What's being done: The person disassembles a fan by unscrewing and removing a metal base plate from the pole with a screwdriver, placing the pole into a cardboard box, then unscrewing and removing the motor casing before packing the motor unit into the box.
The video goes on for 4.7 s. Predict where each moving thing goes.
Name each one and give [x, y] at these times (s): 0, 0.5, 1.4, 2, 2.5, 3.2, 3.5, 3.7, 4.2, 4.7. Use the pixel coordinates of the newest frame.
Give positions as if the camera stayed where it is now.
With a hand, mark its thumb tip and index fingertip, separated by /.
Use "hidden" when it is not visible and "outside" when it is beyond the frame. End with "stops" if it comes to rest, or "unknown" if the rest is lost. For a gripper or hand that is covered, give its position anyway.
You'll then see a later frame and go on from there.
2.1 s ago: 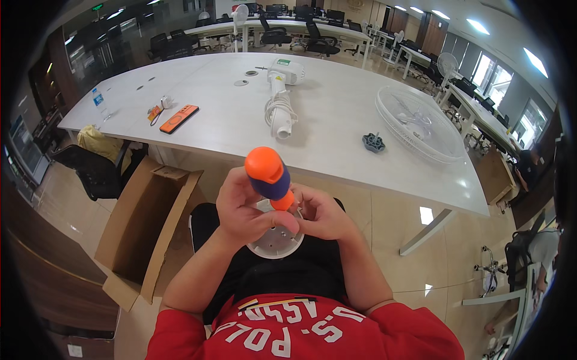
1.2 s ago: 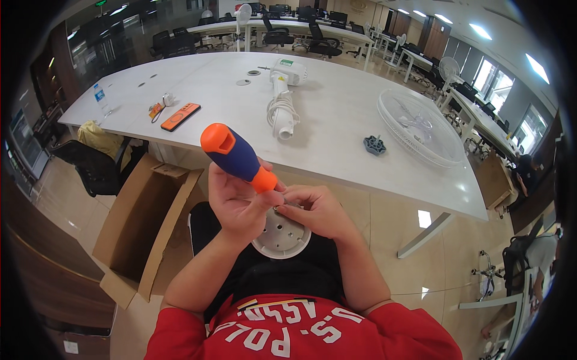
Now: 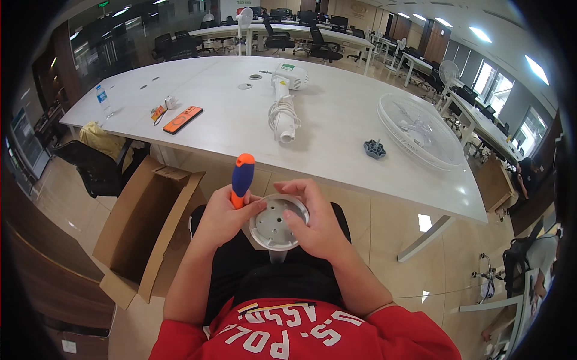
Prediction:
orange and blue screwdriver: [239, 195] [242, 150] [282, 164] [298, 177] [286, 175] [294, 160] [281, 161] [287, 159] [295, 156] [289, 156]
left hand: [262, 201]/[250, 204] [252, 138]/[256, 159] [293, 167]/[297, 171] [302, 185]/[304, 180] [318, 182]/[292, 171] [305, 164]/[307, 148] [312, 169]/[289, 148] [307, 159]/[297, 144] [322, 157]/[306, 130] [310, 138]/[301, 118]
right hand: [291, 212]/[289, 192] [295, 204]/[285, 186] [296, 200]/[284, 187] [304, 198]/[290, 180] [292, 203]/[282, 196] [293, 193]/[285, 193] [290, 192]/[283, 189] [291, 192]/[283, 191] [294, 189]/[281, 188] [297, 190]/[284, 186]

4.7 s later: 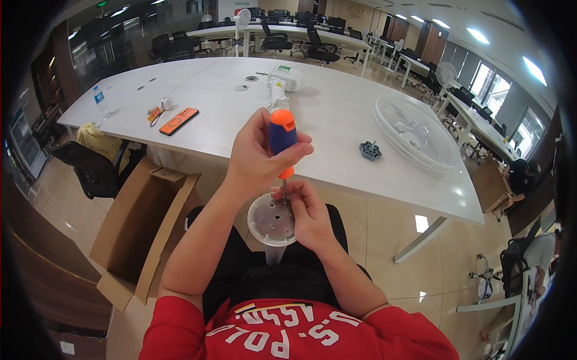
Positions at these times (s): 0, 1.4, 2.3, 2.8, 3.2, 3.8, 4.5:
orange and blue screwdriver: [284, 158] [284, 163] [279, 168] [288, 170] [287, 166] [286, 164] [299, 170]
left hand: [305, 140]/[297, 121] [280, 128]/[290, 122] [281, 138]/[283, 129] [308, 148]/[305, 121] [321, 146]/[304, 126] [301, 142]/[303, 117] [305, 144]/[309, 122]
right hand: [293, 192]/[280, 189] [282, 212]/[271, 197] [288, 213]/[280, 195] [289, 213]/[282, 193] [290, 213]/[282, 193] [287, 215]/[277, 196] [289, 209]/[282, 192]

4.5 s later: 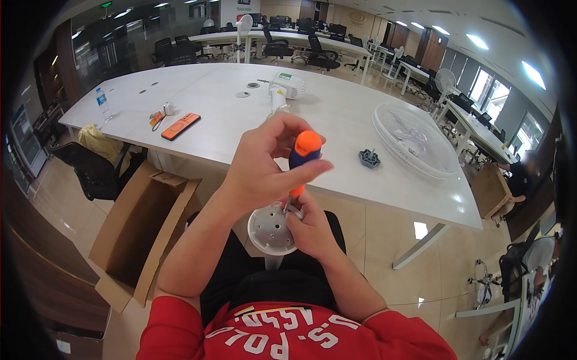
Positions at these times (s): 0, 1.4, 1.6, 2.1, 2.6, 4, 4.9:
orange and blue screwdriver: [298, 177] [290, 172] [285, 170] [232, 194] [236, 231] [238, 230] [251, 222]
round metal base plate: [274, 228] [280, 228] [280, 227] [286, 223] [285, 224] [289, 222] [295, 212]
white flared fan pole: [273, 257] [274, 256] [273, 256] [276, 253] [274, 253] [274, 253] [282, 247]
left hand: [305, 152]/[309, 131] [323, 161]/[301, 140] [321, 158]/[298, 137] [268, 182]/[253, 172] [269, 223]/[261, 211] [273, 222]/[268, 208] [281, 210]/[287, 192]
right hand: [289, 216]/[282, 199] [287, 215]/[281, 207] [283, 216]/[279, 206] [285, 210]/[284, 197] [286, 208]/[284, 192] [294, 223]/[292, 193] [304, 233]/[288, 188]

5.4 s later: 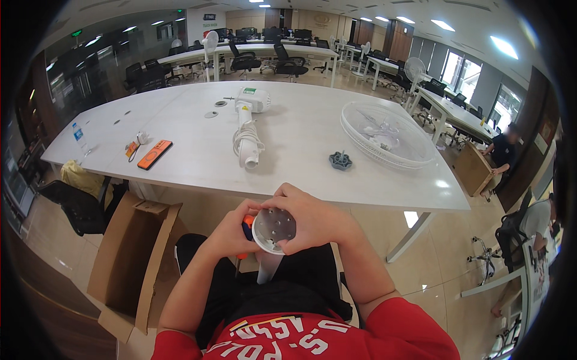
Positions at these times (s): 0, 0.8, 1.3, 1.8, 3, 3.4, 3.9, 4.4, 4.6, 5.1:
orange and blue screwdriver: [245, 241] [223, 251] [211, 235] [234, 231] [266, 176] [269, 172] [267, 172] [255, 166] [242, 152] [199, 149]
round metal base plate: [275, 227] [259, 230] [251, 231] [247, 234] [290, 175] [293, 170] [292, 171] stops
white flared fan pole: [269, 259] [261, 263] [255, 262] [257, 262] [282, 259] [281, 259] [280, 258] [276, 257] [273, 258] [267, 258]
left hand: [269, 249]/[265, 208] [255, 252]/[250, 211] [239, 254]/[244, 212] [229, 250]/[247, 215] [281, 190]/[283, 171] [286, 184]/[286, 166] [288, 186]/[285, 162] [279, 174]/[276, 154] [256, 156]/[257, 146] [201, 168]/[207, 163]
right hand: [285, 246]/[266, 208] [268, 249]/[249, 199] [261, 265]/[259, 194] [253, 278]/[242, 245] [272, 274]/[265, 263] [273, 275]/[267, 264] [272, 273]/[267, 263] [269, 274]/[261, 264] [268, 275]/[260, 263] [262, 275]/[254, 263]

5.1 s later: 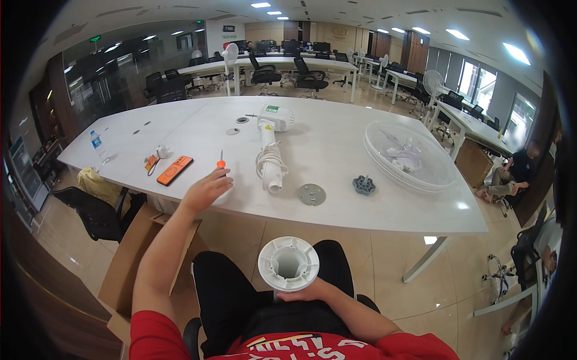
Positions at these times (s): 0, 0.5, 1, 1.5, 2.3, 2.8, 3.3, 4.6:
orange and blue screwdriver: [221, 167] [217, 168] [211, 168] stops
white flared fan pole: [286, 282] [266, 264] [234, 211] [131, 245] [133, 265] [157, 279] [185, 292] [199, 299]
left hand: [223, 188]/[229, 184] [218, 181]/[220, 178] [203, 188]/[201, 178] [138, 269]/[128, 253] [110, 286]/[117, 279] [147, 297]/[148, 300] [186, 304]/[183, 297] [199, 309]/[197, 305]
right hand: [280, 298]/[273, 286] [262, 282]/[257, 266] [223, 232]/[222, 214] [134, 246]/[137, 238] [167, 253]/[160, 248] [178, 257]/[170, 255] [170, 245]/[166, 241] [171, 247]/[170, 243]

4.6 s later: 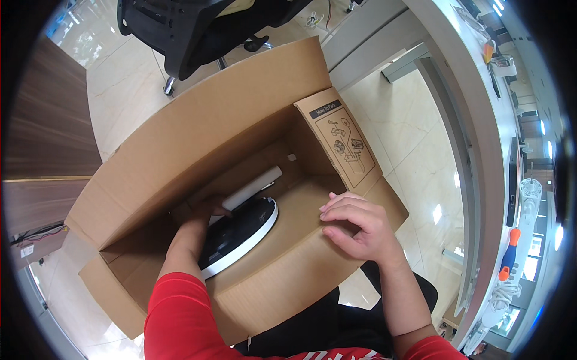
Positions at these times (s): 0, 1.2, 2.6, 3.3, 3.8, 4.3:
round metal base plate: hidden hidden [471, 330] [481, 325] [480, 323] [479, 318]
white flared fan pole: [236, 197] [246, 190] hidden hidden hidden hidden
left hand: [228, 216]/[226, 199] [233, 206]/[226, 183] [458, 330]/[486, 311] [478, 320]/[485, 301] [475, 319]/[483, 304] [475, 314]/[482, 298]
right hand: [323, 229]/[327, 220] [327, 224]/[327, 218] [457, 332]/[478, 318] [473, 333]/[484, 321] [475, 327]/[478, 322] [474, 323]/[476, 319]

